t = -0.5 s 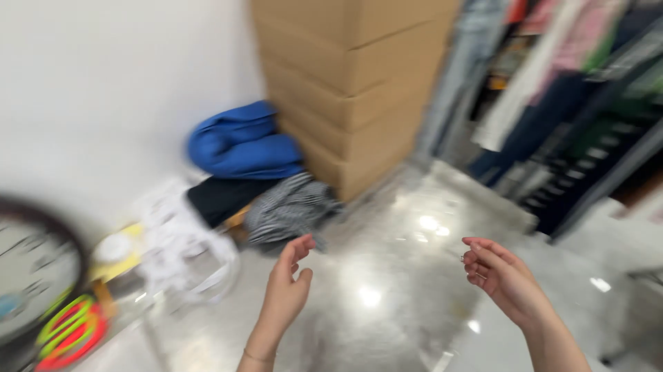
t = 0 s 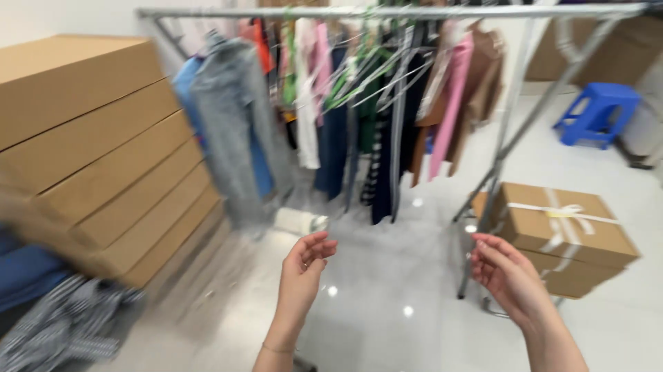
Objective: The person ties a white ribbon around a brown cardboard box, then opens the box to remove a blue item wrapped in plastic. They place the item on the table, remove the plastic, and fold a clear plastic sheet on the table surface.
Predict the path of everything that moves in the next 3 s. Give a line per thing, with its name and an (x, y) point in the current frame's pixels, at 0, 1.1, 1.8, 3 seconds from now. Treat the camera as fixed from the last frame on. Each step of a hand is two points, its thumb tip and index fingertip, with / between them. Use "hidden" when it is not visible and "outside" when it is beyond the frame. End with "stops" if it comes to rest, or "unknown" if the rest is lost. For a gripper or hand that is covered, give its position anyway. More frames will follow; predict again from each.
left hand: (319, 264)/(329, 238) (315, 212)/(311, 198) (265, 285)/(246, 277) (492, 256)/(490, 247)
right hand: (479, 248)/(471, 239) (386, 196)/(378, 199) (317, 210)/(309, 218) outside/(659, 302)

